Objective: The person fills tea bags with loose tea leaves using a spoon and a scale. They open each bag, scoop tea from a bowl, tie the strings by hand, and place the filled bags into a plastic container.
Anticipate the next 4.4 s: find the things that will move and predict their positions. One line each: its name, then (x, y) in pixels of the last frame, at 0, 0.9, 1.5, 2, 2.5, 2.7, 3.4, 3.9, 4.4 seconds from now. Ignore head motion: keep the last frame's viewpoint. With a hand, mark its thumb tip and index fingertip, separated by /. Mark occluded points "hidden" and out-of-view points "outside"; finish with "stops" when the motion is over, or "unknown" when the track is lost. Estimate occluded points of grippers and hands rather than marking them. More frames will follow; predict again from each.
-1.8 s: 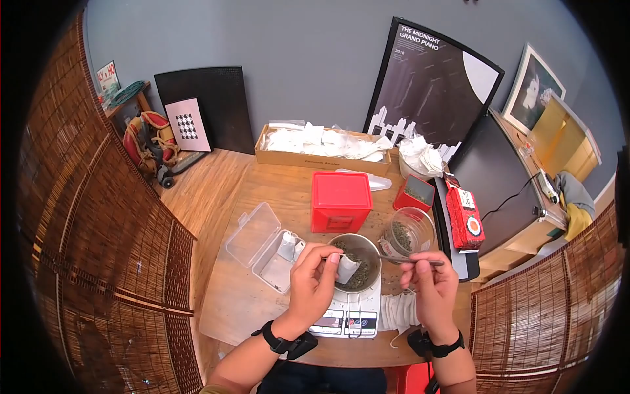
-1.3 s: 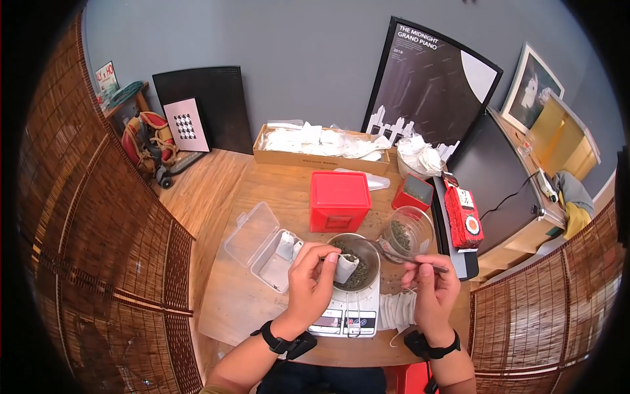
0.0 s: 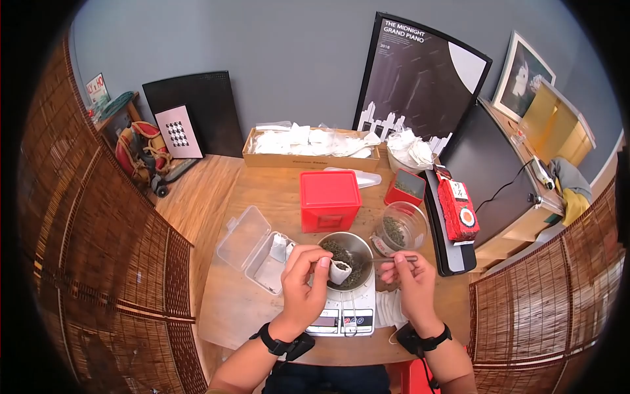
metal spoon: (374, 260) (382, 255) (387, 264) (385, 267) (384, 267) (385, 267) (365, 274) hidden hidden
right hand: (396, 257)/(389, 257) (414, 253)/(403, 250) (412, 273)/(407, 263) (407, 275)/(402, 267) (403, 277)/(397, 270) (404, 276)/(398, 269) (357, 277)/(364, 263) (355, 266)/(355, 260) (351, 272)/(351, 263)

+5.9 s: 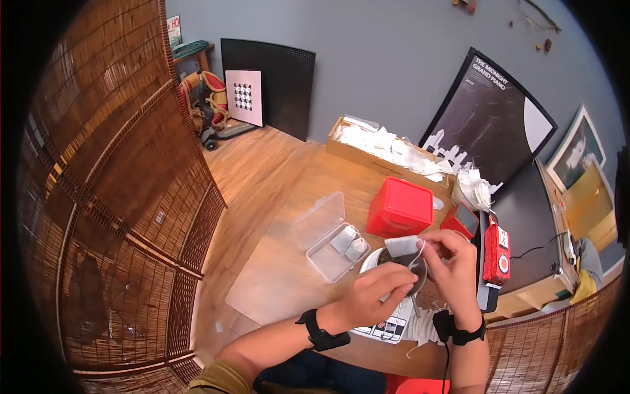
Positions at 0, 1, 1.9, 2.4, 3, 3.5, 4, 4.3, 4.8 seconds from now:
metal spoon: hidden hidden (423, 293) (423, 293) hidden hidden (412, 292) (432, 277) (425, 277)
white drawstring tea bag: (403, 246) (347, 259) (355, 255) (355, 255) (355, 255) (355, 255) hidden hidden hidden
white drawstring tea bag: hidden hidden (447, 332) (455, 271) (405, 262) (409, 255) (396, 255) (393, 239) (397, 245)
left hand: (408, 281)/(412, 274) (412, 326)/(407, 310) (416, 296)/(408, 293) (408, 289)/(412, 282) (398, 272)/(405, 255) (399, 274)/(407, 258) (389, 254)/(390, 247) (379, 248)/(380, 239) (383, 250)/(385, 243)
right hand: (423, 244)/(423, 240) (356, 252)/(362, 249) (453, 327)/(455, 318) (461, 286)/(471, 280) (415, 286)/(419, 276) (419, 282)/(422, 272) (423, 311)/(416, 295) (436, 293)/(439, 280) (425, 289)/(427, 278)

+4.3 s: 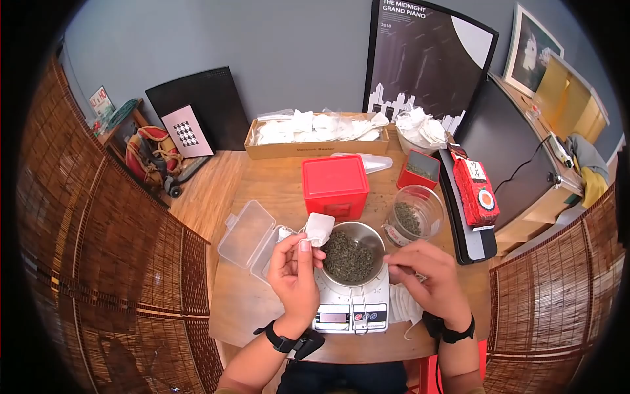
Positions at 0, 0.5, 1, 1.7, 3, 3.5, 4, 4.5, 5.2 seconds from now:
metal spoon: (382, 255) (376, 256) (382, 255) (388, 250) (398, 248) (388, 247) (399, 246) (393, 251) (385, 250)
white drawstring tea bag: (319, 229) (328, 232) (329, 232) (335, 252) (347, 266) (348, 262) (343, 252) (339, 253) (334, 250)
left hand: (305, 244)/(304, 234) (313, 243)/(314, 235) (314, 244)/(314, 234) (325, 254)/(317, 248) (338, 261)/(331, 251) (341, 258)/(336, 247) (329, 249)/(329, 235) (334, 255)/(331, 235) (326, 251)/(326, 234)
right hand: (394, 271)/(388, 257) (381, 270)/(376, 257) (390, 265)/(385, 255) (406, 246)/(398, 245) (432, 237)/(421, 236) (405, 244)/(403, 240) (420, 252)/(415, 243) (418, 252)/(411, 246) (402, 247)/(395, 246)

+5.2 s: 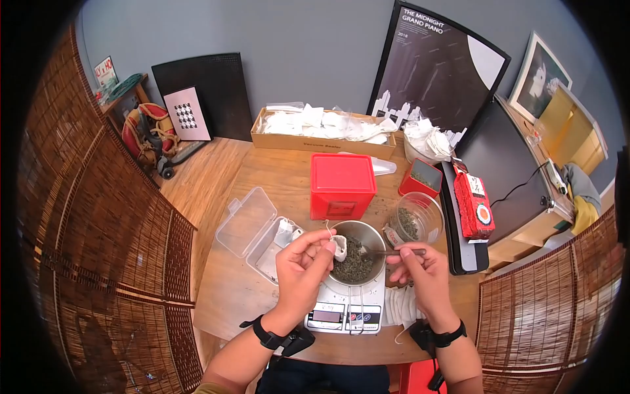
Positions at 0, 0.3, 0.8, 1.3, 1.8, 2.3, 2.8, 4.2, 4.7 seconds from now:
metal spoon: (386, 252) (389, 252) (401, 237) (392, 237) (391, 251) (385, 245) (387, 251) (393, 248) (384, 247)
right hand: (403, 251)/(396, 249) (416, 247)/(406, 247) (441, 229)/(426, 229) (413, 235)/(408, 230) (403, 256)/(401, 243) (400, 250)/(396, 244) (412, 247)/(402, 246) (407, 256)/(405, 245) (401, 249)/(394, 243)

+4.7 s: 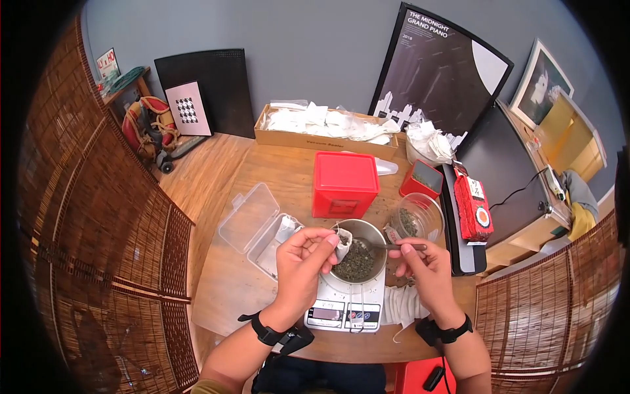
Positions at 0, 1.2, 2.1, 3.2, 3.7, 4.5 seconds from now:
metal spoon: (386, 246) (394, 236) (393, 260) (380, 249) (383, 247) (388, 244)
left hand: (333, 237)/(333, 233) (337, 240)/(337, 231) (338, 246)/(334, 231) (329, 241)/(326, 225) (357, 263)/(348, 224) (348, 253)/(338, 222)
right hand: (403, 248)/(395, 243) (417, 242)/(412, 233) (403, 269)/(405, 253) (358, 257)/(359, 249) (366, 261)/(356, 250) (400, 247)/(396, 238)

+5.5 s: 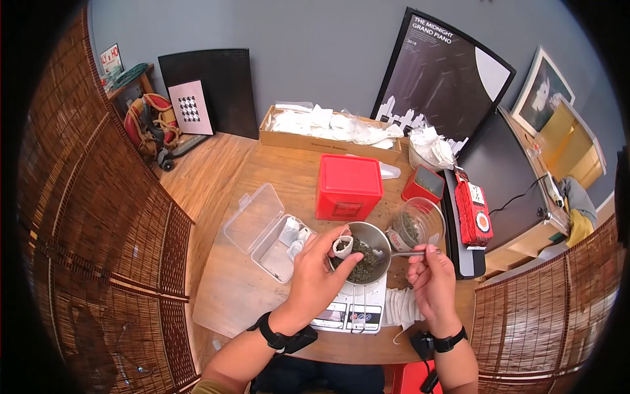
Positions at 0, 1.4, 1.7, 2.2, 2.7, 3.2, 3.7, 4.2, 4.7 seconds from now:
metal spoon: (397, 254) (403, 234) (406, 234) (408, 237) (403, 249) (399, 249) (402, 256) (416, 242) (412, 241)
white drawstring tea bag: (342, 246) (350, 247) stops
left hand: (356, 256)/(348, 225) (353, 257)/(354, 229) (351, 257)/(353, 230) (352, 255)/(353, 233) stops
right hand: (433, 246)/(418, 248) (445, 216)/(426, 223) (447, 217)/(428, 224) (443, 227)/(429, 230) (419, 256)/(413, 247) (416, 256)/(410, 248) (430, 251)/(416, 252) (456, 234)/(440, 235) (443, 233)/(430, 234)

